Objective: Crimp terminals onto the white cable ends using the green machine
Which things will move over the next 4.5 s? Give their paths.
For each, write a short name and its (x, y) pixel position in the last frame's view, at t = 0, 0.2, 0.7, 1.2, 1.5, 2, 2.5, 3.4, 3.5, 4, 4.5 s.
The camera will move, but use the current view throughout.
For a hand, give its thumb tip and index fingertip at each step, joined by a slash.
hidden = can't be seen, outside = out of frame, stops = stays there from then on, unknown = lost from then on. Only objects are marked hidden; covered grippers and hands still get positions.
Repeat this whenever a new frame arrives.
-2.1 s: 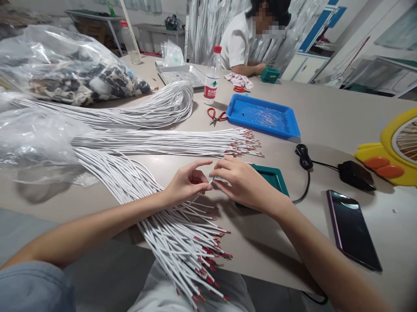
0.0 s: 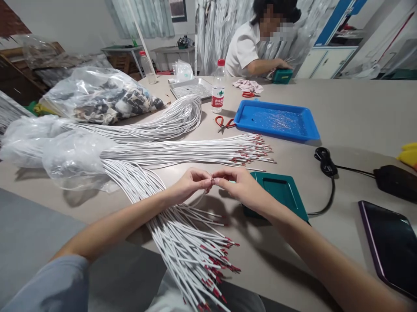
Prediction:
right hand: (215, 179)/(208, 185) (212, 178)/(208, 181) (217, 172)/(219, 179) (216, 176)/(212, 169) (214, 177)/(207, 172) (213, 178)/(210, 176) (213, 178)/(210, 172) (213, 180)/(214, 185) (213, 181)/(214, 187) (217, 177)/(212, 168) (216, 179)/(206, 170)

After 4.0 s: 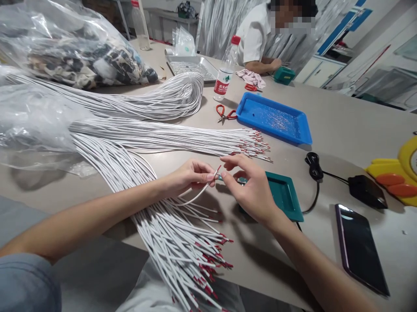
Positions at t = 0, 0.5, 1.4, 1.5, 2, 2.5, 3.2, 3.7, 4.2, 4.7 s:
right hand: (225, 172)/(219, 162) (224, 175)/(214, 164) (219, 173)/(215, 174) (219, 172)/(214, 176) (217, 174)/(217, 180) (226, 172)/(217, 163) (230, 168)/(220, 166) (219, 174)/(217, 179) (217, 173)/(214, 175) (217, 176)/(216, 180)

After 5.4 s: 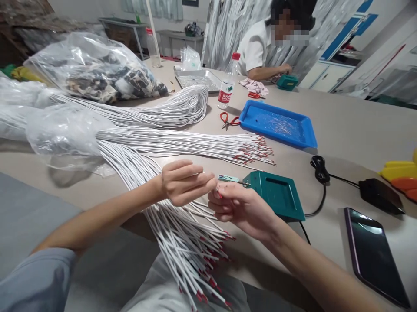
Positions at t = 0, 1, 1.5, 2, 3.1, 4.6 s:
left hand: (211, 186)/(215, 188) (218, 179)/(216, 185) (216, 178)/(217, 173) (217, 182)/(216, 176) (214, 185)/(214, 180) (219, 189)/(224, 177)
right hand: (217, 188)/(228, 198) (221, 174)/(220, 181) (230, 183)/(233, 182) (233, 182)/(231, 183) (233, 176)/(237, 182) (226, 185)/(221, 188)

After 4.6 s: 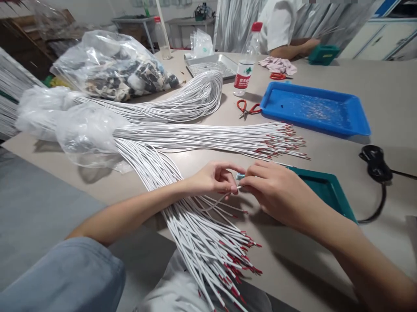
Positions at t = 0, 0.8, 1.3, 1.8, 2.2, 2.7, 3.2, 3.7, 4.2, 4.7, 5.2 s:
white cable with red tip: (218, 202) (206, 150) (215, 153) hidden hidden hidden hidden hidden hidden hidden hidden
white cable with red tip: hidden hidden hidden (232, 215) (219, 192) (221, 195) (218, 194) (219, 192) (219, 194) (213, 189) (217, 193)
left hand: (240, 191)/(245, 176) (200, 147)/(200, 149) (204, 152)/(206, 150) (241, 226)/(236, 226) (234, 174)/(236, 177) (236, 180)/(235, 187) (237, 180)/(232, 184) (238, 181)/(233, 184) (239, 186)/(233, 187) (231, 169)/(227, 172) (236, 180)/(233, 181)
right hand: (249, 186)/(242, 190) (275, 166)/(268, 168) (284, 164)/(273, 167) (343, 139)/(317, 140) (247, 171)/(240, 160) (238, 175)/(236, 166) (238, 176)/(234, 165) (239, 175)/(243, 180) (238, 173)/(238, 180) (239, 173)/(239, 179) (238, 174)/(236, 161)

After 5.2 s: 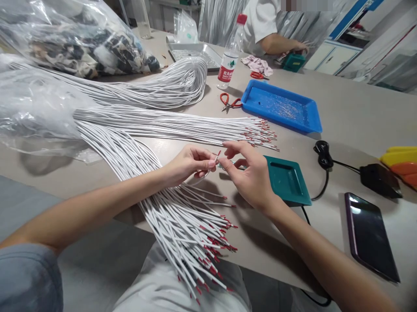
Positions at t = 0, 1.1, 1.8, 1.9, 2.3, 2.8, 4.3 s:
left hand: (219, 164)/(216, 166) (220, 163)/(216, 167) (219, 169)/(214, 171) (219, 170)/(214, 170) (222, 168)/(213, 167) (208, 172)/(215, 171) (216, 161)/(216, 155)
right hand: (222, 158)/(220, 146) (225, 162)/(216, 152) (218, 162)/(216, 165) (219, 162)/(217, 167) (220, 162)/(218, 163) (217, 169)/(225, 183) (235, 163)/(238, 163)

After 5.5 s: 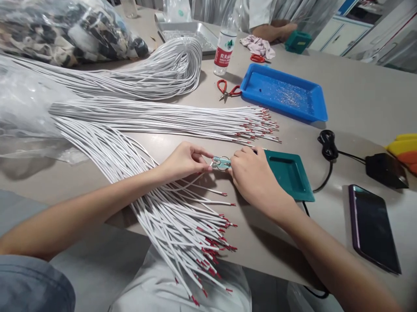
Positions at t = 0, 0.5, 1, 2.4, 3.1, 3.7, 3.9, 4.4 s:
white cable with red tip: hidden hidden hidden (204, 191) (205, 194) (196, 183) (201, 186) (199, 196)
left hand: (214, 171)/(214, 161) (212, 169)/(212, 161) (213, 163)/(212, 157) (222, 185)/(216, 188) (226, 193)/(217, 196) (216, 171)/(215, 175) (217, 176)/(214, 182) (221, 192)/(214, 196)
right hand: (233, 167)/(235, 175) (226, 162)/(230, 164) (255, 156)/(246, 148) (218, 187)/(218, 179) (223, 189)/(221, 192) (235, 176)/(230, 179) (225, 179)/(223, 168) (221, 186)/(224, 193)

